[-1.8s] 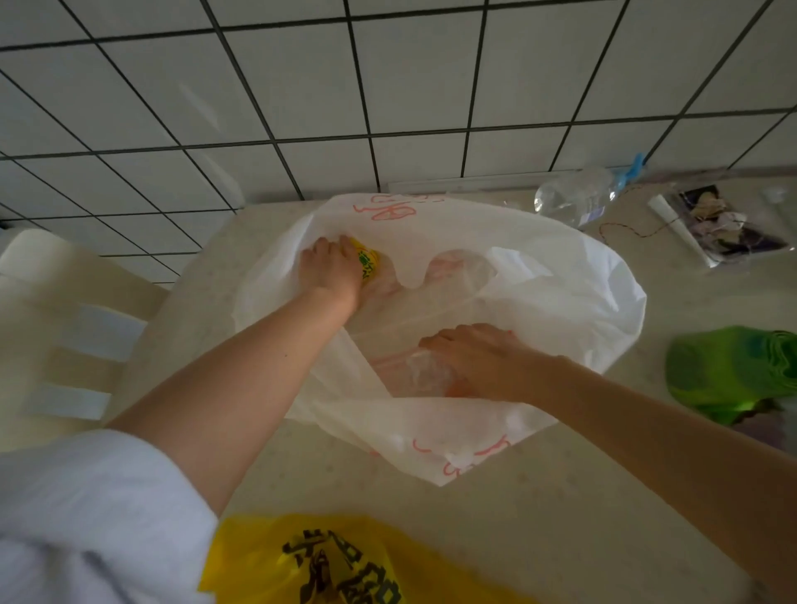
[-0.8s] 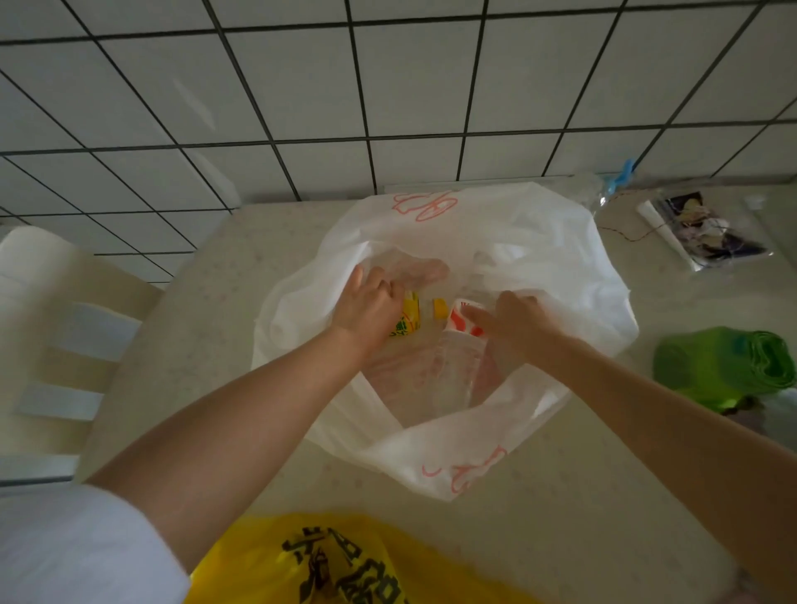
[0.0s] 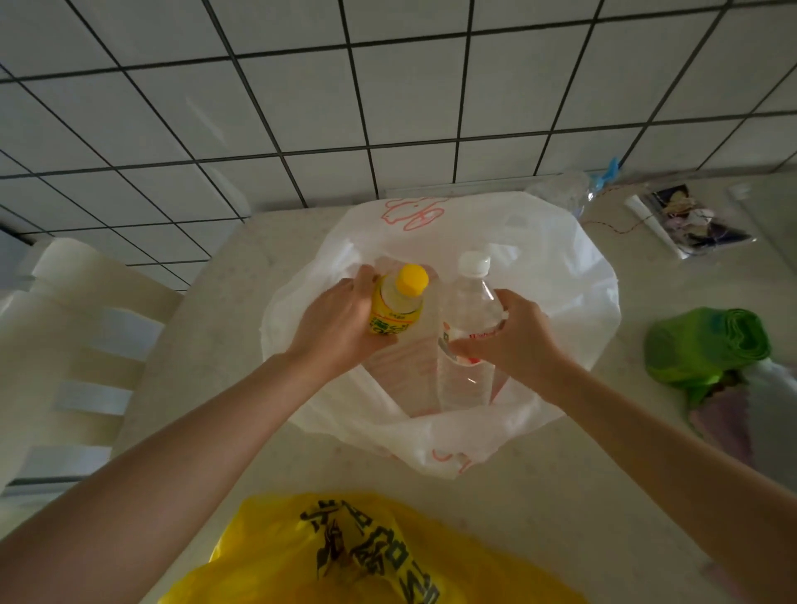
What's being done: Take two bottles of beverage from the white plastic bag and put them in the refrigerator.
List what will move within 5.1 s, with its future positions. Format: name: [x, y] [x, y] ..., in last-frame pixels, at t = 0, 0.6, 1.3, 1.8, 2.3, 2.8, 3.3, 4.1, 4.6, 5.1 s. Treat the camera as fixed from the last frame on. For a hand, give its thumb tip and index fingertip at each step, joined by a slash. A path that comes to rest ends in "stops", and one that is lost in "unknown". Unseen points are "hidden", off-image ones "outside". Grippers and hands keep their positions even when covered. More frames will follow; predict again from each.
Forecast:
yellow-capped drink bottle with yellow label: [391, 314] [350, 375] outside hidden hidden hidden hidden hidden hidden outside
clear water bottle with white cap and red-white label: [468, 336] [494, 366] outside hidden hidden hidden hidden hidden hidden hidden
left hand: [397, 338]/[378, 282] [387, 396]/[318, 340] outside unknown
right hand: [444, 345]/[472, 304] [459, 411]/[505, 306] outside unknown

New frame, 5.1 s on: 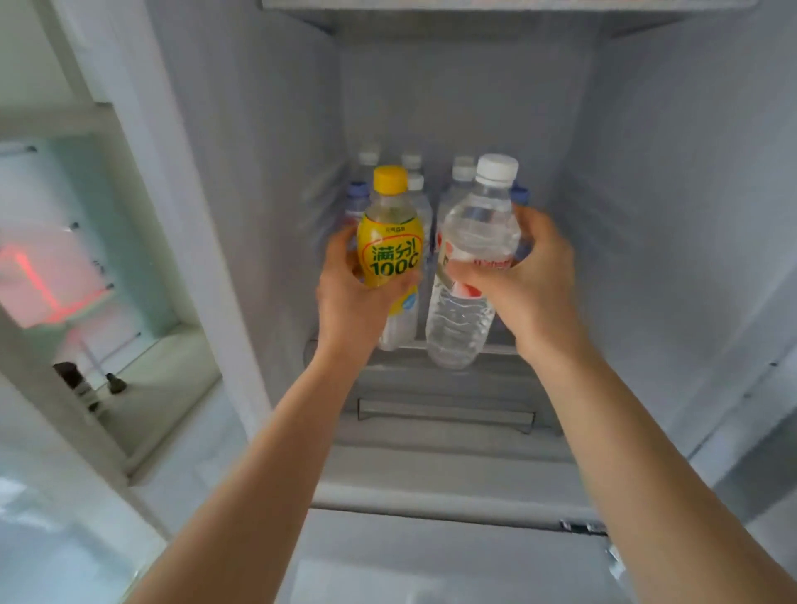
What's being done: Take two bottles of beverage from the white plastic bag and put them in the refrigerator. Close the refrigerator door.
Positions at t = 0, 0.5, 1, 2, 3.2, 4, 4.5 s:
clear water bottle with white cap and red-white label: [473, 264] [463, 259] [456, 258] [460, 266] [460, 266] [460, 266] hidden
white refrigerator door: [766, 511] [766, 511] [766, 511] [766, 511] [766, 511] outside [632, 499]
left hand: [418, 276]/[372, 231] [412, 272]/[373, 231] [410, 280]/[376, 231] outside unknown
right hand: [448, 265]/[488, 211] [438, 247]/[469, 222] [428, 258]/[464, 216] outside unknown

